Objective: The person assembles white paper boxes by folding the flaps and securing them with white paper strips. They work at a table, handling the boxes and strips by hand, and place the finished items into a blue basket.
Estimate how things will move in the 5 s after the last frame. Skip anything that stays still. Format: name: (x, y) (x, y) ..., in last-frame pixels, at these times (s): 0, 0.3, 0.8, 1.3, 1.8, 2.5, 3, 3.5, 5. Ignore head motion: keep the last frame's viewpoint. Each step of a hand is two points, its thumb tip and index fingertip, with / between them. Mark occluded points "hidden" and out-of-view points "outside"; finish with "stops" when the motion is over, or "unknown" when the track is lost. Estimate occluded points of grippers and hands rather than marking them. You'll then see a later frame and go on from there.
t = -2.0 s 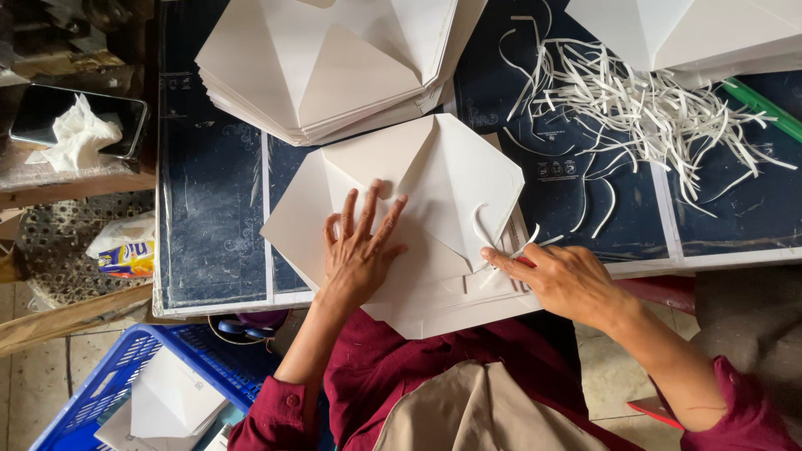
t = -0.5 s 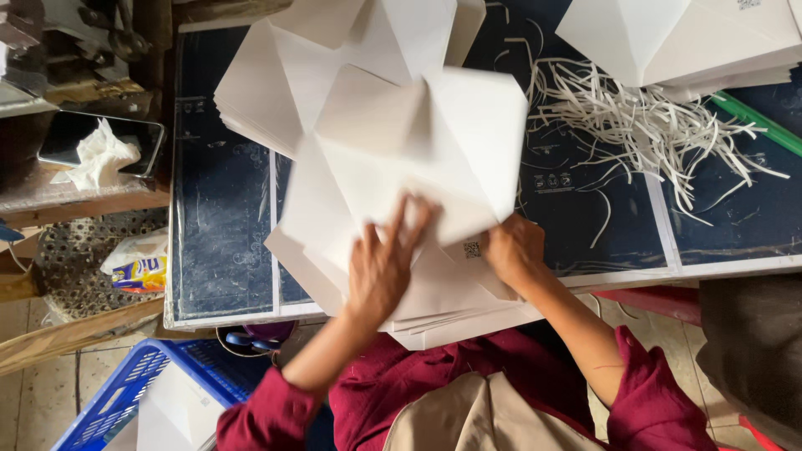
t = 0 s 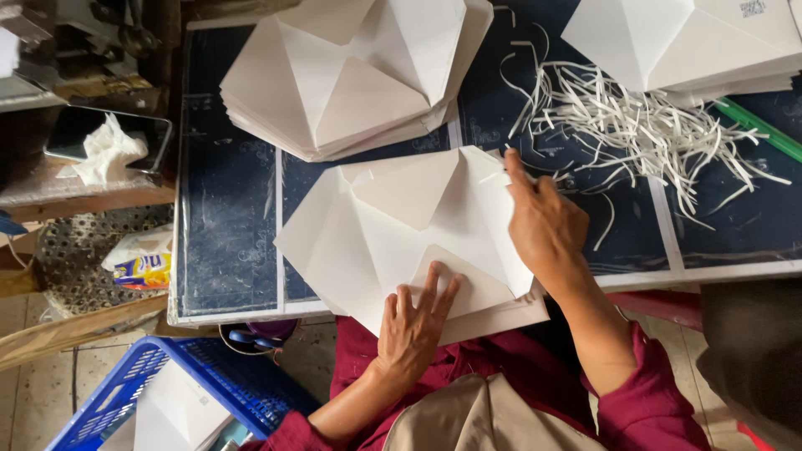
white paper envelope: (414, 236) (416, 238) (410, 239) (404, 219) (422, 223) (424, 229) (443, 245) (443, 245) hidden
white paper envelope: (347, 56) (347, 56) (347, 56) (347, 56) (347, 56) (347, 56) (347, 56) (395, 147) (415, 223)
small red cutter: hidden hidden hidden (506, 260) (497, 247) (485, 230) (482, 236) hidden (531, 276)
small bunch of white paper strips: (501, 173) (491, 188) (491, 167) (507, 244) (555, 206) (505, 213) (504, 220) hidden (523, 251)
left hand: (420, 309)/(458, 284) (430, 311)/(459, 284) (433, 312)/(457, 283) (391, 292)/(422, 264) (409, 304)/(431, 272) (441, 241)/(436, 201) (452, 166)/(441, 124) (392, 213)/(435, 179) (408, 295)/(442, 261)
right hand: (515, 199)/(511, 163) (497, 213)/(488, 175) (486, 193)/(482, 159) (506, 279)/(478, 262) (548, 236)/(525, 215) (482, 246)/(466, 215) (487, 250)/(464, 218) (498, 242)/(490, 225) (539, 288)/(497, 274)

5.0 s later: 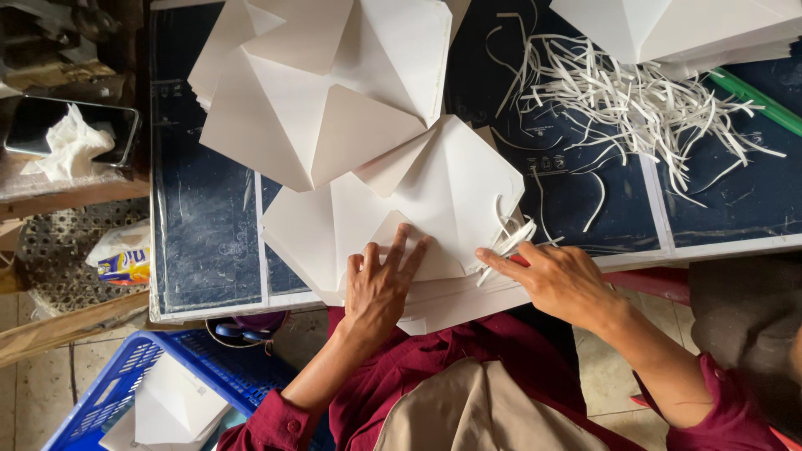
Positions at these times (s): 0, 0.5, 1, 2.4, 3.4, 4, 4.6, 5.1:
white paper envelope: (395, 210) (421, 220) (413, 226) hidden hidden hidden hidden hidden
white paper envelope: (328, 85) (328, 85) (328, 85) (405, 225) (397, 212) (403, 216) (403, 223) (409, 229)
small red cutter: (518, 261) hidden hidden hidden (517, 265) (502, 238) (487, 212) (483, 216)
small bunch of white paper strips: (509, 236) (556, 176) (519, 170) (531, 153) (511, 243) (551, 175) (515, 189) (508, 193)
left hand: (393, 283)/(427, 248) (448, 315)/(457, 266) (465, 320)/(459, 265) (420, 303)/(452, 275) (412, 287)/(433, 262) (443, 270)/(426, 225) (449, 275)/(412, 187) (456, 181)/(442, 141)
right hand: (525, 273)/(483, 260) (546, 197)/(533, 179) (484, 205)/(475, 175) (518, 187)/(507, 148) (528, 279)/(482, 266) (518, 222)/(516, 205) (484, 223)/(468, 192) (480, 222)/(462, 193)

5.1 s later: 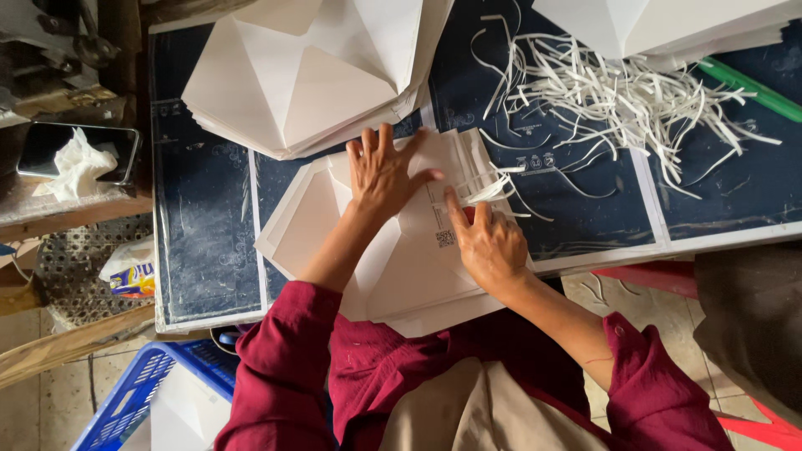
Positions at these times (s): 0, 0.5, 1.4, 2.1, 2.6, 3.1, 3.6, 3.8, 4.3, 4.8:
white paper envelope: (307, 45) (323, 81) (383, 233) (369, 213) (390, 224) (384, 227) (389, 222) (389, 222) hidden hidden
white paper envelope: hidden hidden (296, 47) (296, 47) (296, 47) (296, 47) (296, 47) (314, 73) (390, 235) (375, 221)
small red cutter: (469, 215) (471, 214) hidden (489, 251) (473, 235) (458, 219) (462, 219) (465, 219) hidden hidden
small bunch of white paper strips: (491, 192) (492, 190) (452, 144) (489, 229) (483, 212) (477, 196) (475, 199) (477, 198) (515, 171) (486, 179)
left hand: (442, 183)/(426, 144) (345, 156)/(351, 106) (415, 306)/(446, 265) (380, 279)/(414, 252) (434, 291)/(420, 244) (453, 282)/(437, 209) (386, 143)/(350, 75) (333, 151)/(345, 102) (400, 302)/(437, 269) (376, 299)/(410, 252)
right hand: (466, 222)/(446, 195) (472, 225)/(447, 197) (446, 164)/(430, 142) (501, 261)/(457, 250) (503, 223)/(491, 213) (450, 241)/(440, 210) (476, 236)/(440, 206) (471, 235)/(442, 204) (499, 203)/(475, 165) (471, 219)/(441, 199)

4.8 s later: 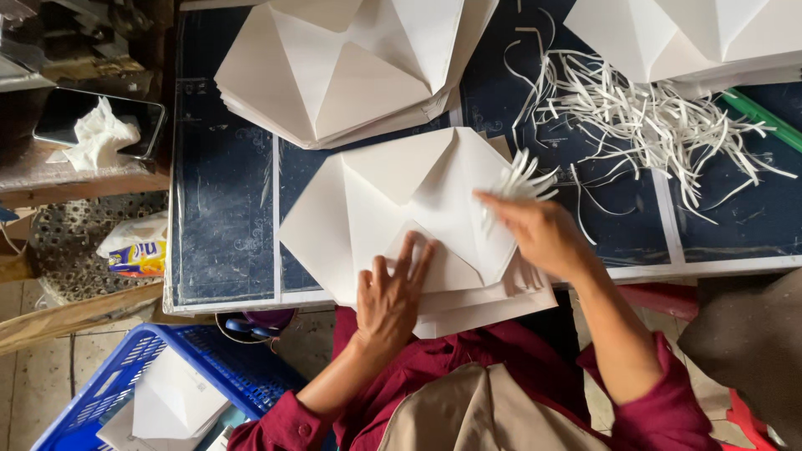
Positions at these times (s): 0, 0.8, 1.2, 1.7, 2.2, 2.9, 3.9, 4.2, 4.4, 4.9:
white paper envelope: (406, 218) (406, 212) (423, 230) (411, 225) (413, 232) hidden hidden hidden hidden hidden
white paper envelope: (345, 40) (345, 40) (345, 40) (345, 40) (363, 52) (438, 217) (422, 214) (419, 214) stops
small red cutter: hidden (515, 267) (504, 247) (490, 224) (485, 224) hidden hidden hidden hidden (543, 270)
small bunch of white paper strips: (520, 185) (523, 248) (578, 188) (508, 203) (507, 204) (572, 175) (529, 154) (518, 145) (525, 145) (537, 245)
left hand: (394, 296)/(434, 252) (388, 292)/(429, 248) (459, 317)/(449, 263) (448, 293)/(420, 215) (385, 145)/(379, 75) (409, 295)/(452, 266) (410, 288)/(449, 269) (411, 290)/(448, 267) (410, 295)/(444, 267) (422, 287)/(440, 264)
right hand: (501, 224)/(473, 201) (528, 281)/(484, 265) (573, 224)/(552, 190) (481, 238)/(465, 204) (479, 242)/(464, 208) (540, 217)/(529, 176) (506, 184)/(493, 151) (497, 162)/(488, 138) (520, 172)/(502, 148) (554, 281)/(503, 266)

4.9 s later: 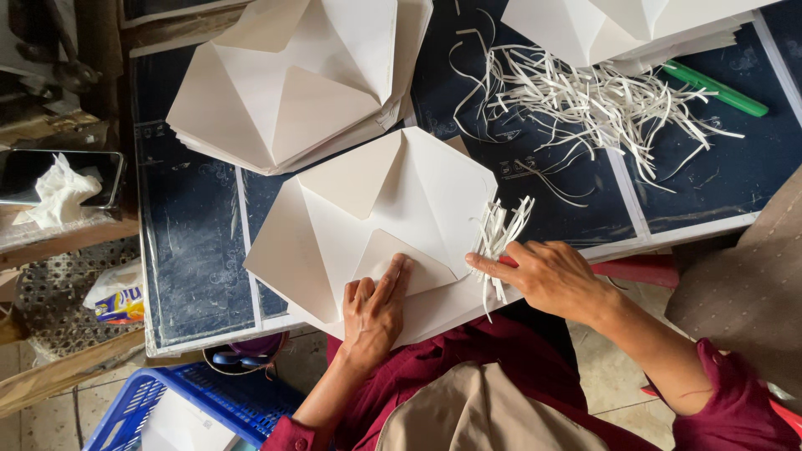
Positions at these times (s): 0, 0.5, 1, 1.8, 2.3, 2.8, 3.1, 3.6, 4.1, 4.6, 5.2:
white paper envelope: (373, 225) (377, 225) (393, 231) (385, 242) hidden hidden hidden hidden hidden hidden hidden
white paper envelope: (286, 63) (286, 63) (286, 63) (286, 63) (371, 200) (375, 237) (371, 230) (368, 210) (403, 231) (387, 240) (389, 234)
white paper envelope: hidden hidden hidden hidden (318, 128) (318, 128) (318, 128) (318, 128) (318, 128) (318, 128) (217, 90)
small red cutter: (508, 262) (506, 260) (482, 239) (445, 206) hidden hidden hidden (492, 250) (473, 233) (455, 217) (458, 217)
small bunch of white paper strips: (499, 238) (499, 237) (583, 143) (455, 181) (487, 185) (452, 147) (457, 141) (487, 237) (536, 171) (468, 199) (466, 200)
left hand: (392, 294)/(408, 269) (394, 293)/(410, 270) (433, 317)/(430, 279) (357, 168)/(324, 98) (366, 285)/(410, 239) (398, 311)/(427, 278) (385, 309)/(418, 271) (384, 282)/(401, 257) (431, 303)/(412, 256) (383, 246)/(358, 214) (95, 176)/(75, 156)
right hand: (520, 271)/(468, 263) (517, 273)/(468, 264) (590, 173)/(571, 134) (446, 219)/(421, 194) (453, 222)/(450, 206) (444, 189)/(423, 155) (450, 172)/(428, 150) (505, 261)/(459, 254) (525, 203)/(510, 180) (453, 235)/(430, 201) (456, 228)/(435, 202)

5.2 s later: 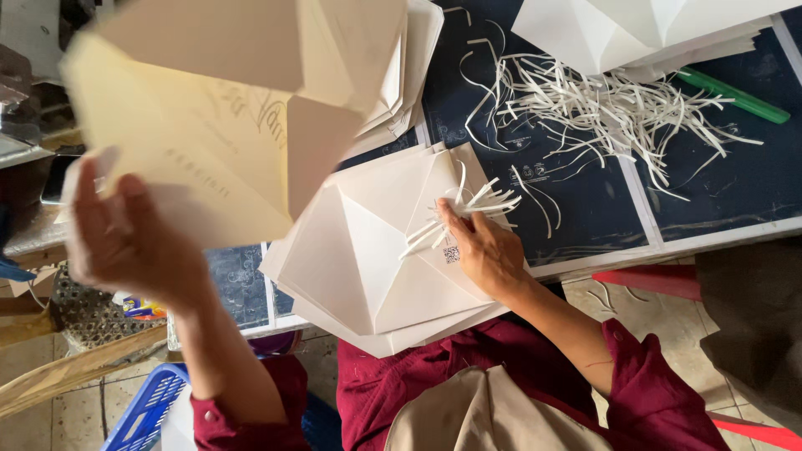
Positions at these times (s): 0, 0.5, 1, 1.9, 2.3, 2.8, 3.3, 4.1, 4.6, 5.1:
white paper envelope: (238, 106) (390, 244) (383, 237) (379, 246) (386, 244) (390, 235) (383, 242) (418, 281) hidden hidden
white paper envelope: hidden (301, 76) (301, 76) (301, 76) (301, 76) (301, 76) (301, 76) (370, 198) (380, 249) (381, 241)
small red cutter: (466, 224) hidden hidden hidden (523, 283) (489, 255) (456, 228) hidden hidden hidden
small bunch of white paper strips: (474, 208) (505, 194) (508, 202) (471, 163) (511, 259) (566, 187) (476, 204) (487, 208) (483, 191) (475, 153)
left hand: (131, 183)/(114, 166) (410, 305)/(381, 250) (412, 311)/(440, 267) (420, 316)/(443, 275) (428, 317)/(448, 272) (431, 307)/(416, 255) (417, 288)/(395, 255) (378, 277)/(395, 233) (405, 315)/(424, 272) (390, 314)/(421, 269)
right hand: (464, 235)/(443, 210) (487, 225)/(469, 203) (530, 204)/(515, 174) (470, 195)/(449, 174) (527, 296)/(486, 289) (572, 206)/(547, 178) (451, 242)/(434, 220) (454, 241)/(444, 224) (474, 226)/(444, 194) (462, 181)/(444, 157)

